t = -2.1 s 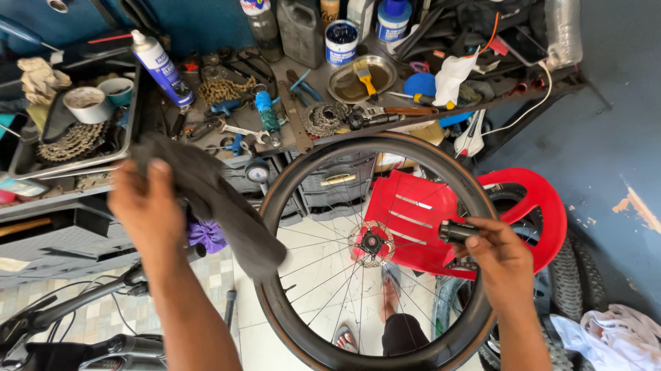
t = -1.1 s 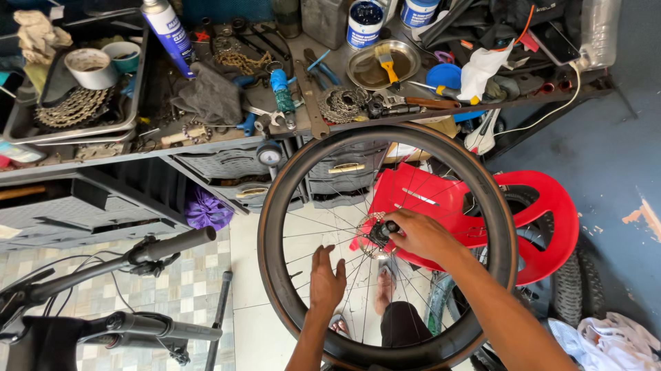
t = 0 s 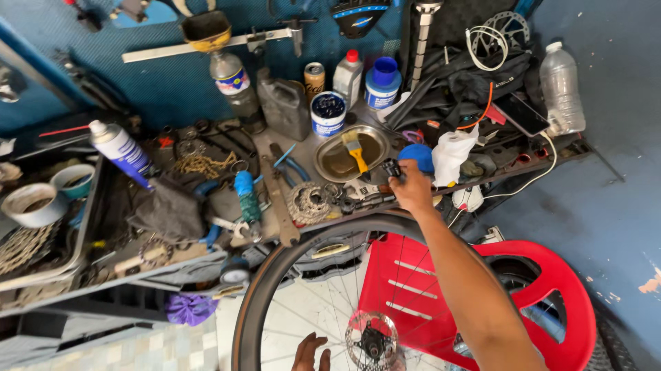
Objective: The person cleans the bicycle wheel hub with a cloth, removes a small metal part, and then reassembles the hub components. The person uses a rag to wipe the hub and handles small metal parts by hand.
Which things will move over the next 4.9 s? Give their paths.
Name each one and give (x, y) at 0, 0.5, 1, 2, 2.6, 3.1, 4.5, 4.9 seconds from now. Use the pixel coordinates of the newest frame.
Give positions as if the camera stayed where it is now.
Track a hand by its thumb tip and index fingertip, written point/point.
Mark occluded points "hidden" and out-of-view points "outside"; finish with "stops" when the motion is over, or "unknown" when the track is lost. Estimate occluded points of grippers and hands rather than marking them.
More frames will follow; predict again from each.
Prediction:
olive green rag: (478, 165) (478, 165) (483, 166) (483, 131) (534, 111) outside outside outside
left hand: (325, 347)/(322, 338) (333, 333)/(329, 324) (334, 342)/(332, 332) (328, 352)/(327, 344) (329, 357)/(330, 346) outside/(375, 337) (360, 348)/(361, 345) (367, 361)/(367, 347)
right hand: (391, 175)/(401, 162) (391, 181)/(397, 168) (478, 173)/(491, 170) (515, 83)/(514, 80) (580, 33)/(555, 38) (435, 324)/(432, 309) (380, 348)/(381, 340) (379, 360)/(378, 351)

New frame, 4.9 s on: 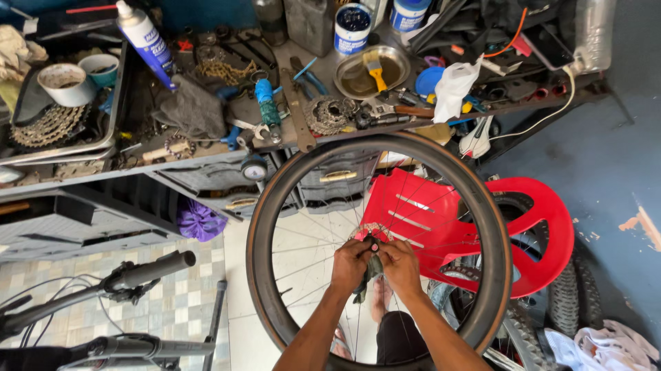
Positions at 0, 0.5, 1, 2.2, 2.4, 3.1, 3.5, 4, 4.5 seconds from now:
olive green rag: (369, 270) (372, 269) (384, 286) (379, 269) stops
left hand: (370, 251)/(371, 239) (374, 287)/(368, 279) (376, 287)/(375, 267) (362, 254)/(365, 244) (361, 257)/(368, 244) (363, 259)/(370, 244) (359, 258)/(365, 246) (379, 274)/(371, 248) (376, 274)/(377, 247)
right hand: (380, 252)/(380, 246) (390, 287)/(391, 277) (394, 283)/(396, 280) (374, 239)/(369, 237) (378, 241)/(369, 240) (380, 245)/(375, 239) (383, 252)/(381, 243) (379, 254)/(381, 244) (387, 256)/(379, 245)

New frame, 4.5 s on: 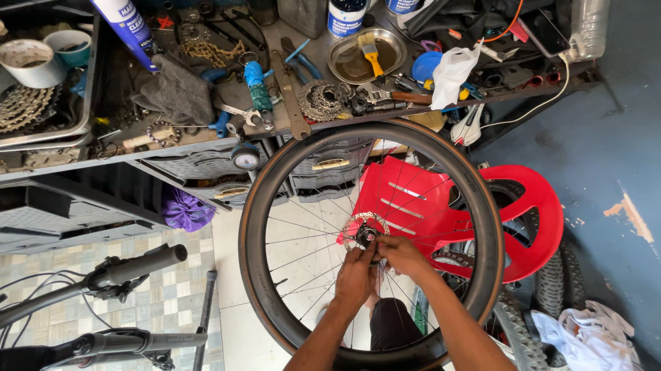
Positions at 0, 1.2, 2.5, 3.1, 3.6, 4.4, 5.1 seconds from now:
olive green rag: (373, 258) (360, 264) (353, 247) (359, 257) (360, 255) (355, 256) (353, 244)
left hand: (371, 268)/(372, 241) (350, 256)/(365, 239) (351, 237)/(348, 225) (358, 242)/(356, 228) (355, 255)/(348, 247) (353, 232)/(362, 222) (342, 254)/(348, 233)
right hand: (381, 250)/(374, 239) (385, 260)/(374, 244) (349, 257)/(353, 240) (395, 239)/(391, 232) (364, 234)/(362, 233) (376, 241)/(381, 238) (378, 239)/(375, 232)

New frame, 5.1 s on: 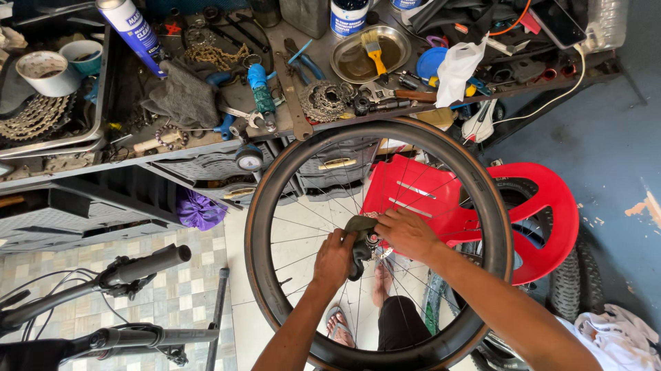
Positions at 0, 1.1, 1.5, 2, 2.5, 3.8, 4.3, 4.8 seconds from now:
dark gray rag: (184, 97) (184, 97) (184, 97) (184, 97) (148, 58) (186, 103) stops
olive green rag: (358, 242) (467, 183) (412, 250) (350, 199) (266, 108) hidden hidden hidden
green and dark gray two-sided cloth: outside outside outside outside outside outside outside (402, 221)
left hand: (348, 253)/(354, 231) (308, 224)/(309, 213) (388, 269)/(385, 237) (242, 132)/(228, 118) (106, 56)/(58, 30) (25, 108)/(15, 111) outside (366, 192)/(376, 162)
right hand: (383, 238)/(381, 230) (519, 182)/(510, 188) (449, 209)/(439, 213) (343, 189)/(340, 177) (252, 104)/(255, 88) unknown

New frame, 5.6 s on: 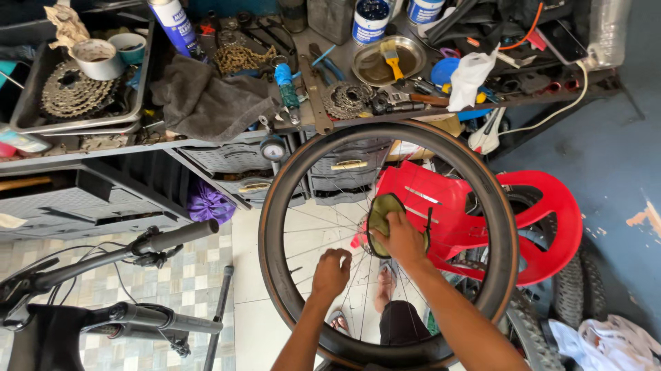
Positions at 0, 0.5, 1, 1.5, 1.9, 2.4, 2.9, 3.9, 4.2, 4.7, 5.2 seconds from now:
green and dark gray two-sided cloth: (393, 224) (389, 232) (421, 222) (386, 232) (393, 227) (393, 227) (392, 229) (389, 230) (393, 242) (478, 210) (401, 266)
left hand: (348, 259)/(349, 256) (342, 262)/(342, 258) (339, 262)/(339, 259) (361, 255)/(362, 252) (363, 255)/(364, 251) (364, 256)/(366, 252) (365, 256)/(367, 253) (366, 258)/(368, 255) (366, 259)/(368, 255) (361, 262)/(364, 257) (402, 261)/(400, 243)
right hand: (374, 234)/(389, 223) (376, 242)/(377, 231) (411, 212)/(414, 203) (371, 238)/(386, 237) (382, 236)/(382, 234) (380, 232)/(380, 221) (379, 235)/(378, 225) (383, 235)/(379, 226) (376, 234)/(375, 219) (515, 209)/(511, 193) (418, 255)/(407, 245)

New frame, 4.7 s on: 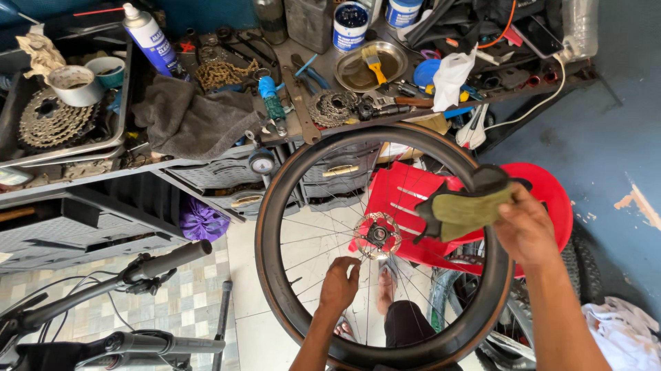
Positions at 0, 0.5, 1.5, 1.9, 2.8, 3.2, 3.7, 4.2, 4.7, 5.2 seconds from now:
green and dark gray two-sided cloth: (467, 208) (395, 270) (397, 263) (397, 251) (397, 224) (410, 223) (438, 141) (422, 137) (421, 153) (407, 192)
small silver hub end cap: hidden hidden (408, 256) (398, 248) (406, 223) (409, 212) (385, 192) (370, 147) (364, 141) (380, 147)
left hand: (356, 268)/(357, 262) (396, 265)/(392, 247) (399, 269)/(398, 247) (401, 260)/(393, 245) (402, 236)/(397, 219) (407, 221)/(401, 207) (389, 198)/(385, 192) (366, 152)/(367, 154) (353, 141)/(355, 147) (374, 156)/(374, 138)
right hand: (502, 204)/(497, 188) (411, 257)/(400, 247) (413, 254)/(407, 247) (407, 253)/(407, 246) (402, 221)/(405, 230) (419, 198)/(419, 199) (419, 118)/(426, 116) (402, 109)/(420, 105) (405, 104)/(419, 100) (426, 153)/(425, 138)

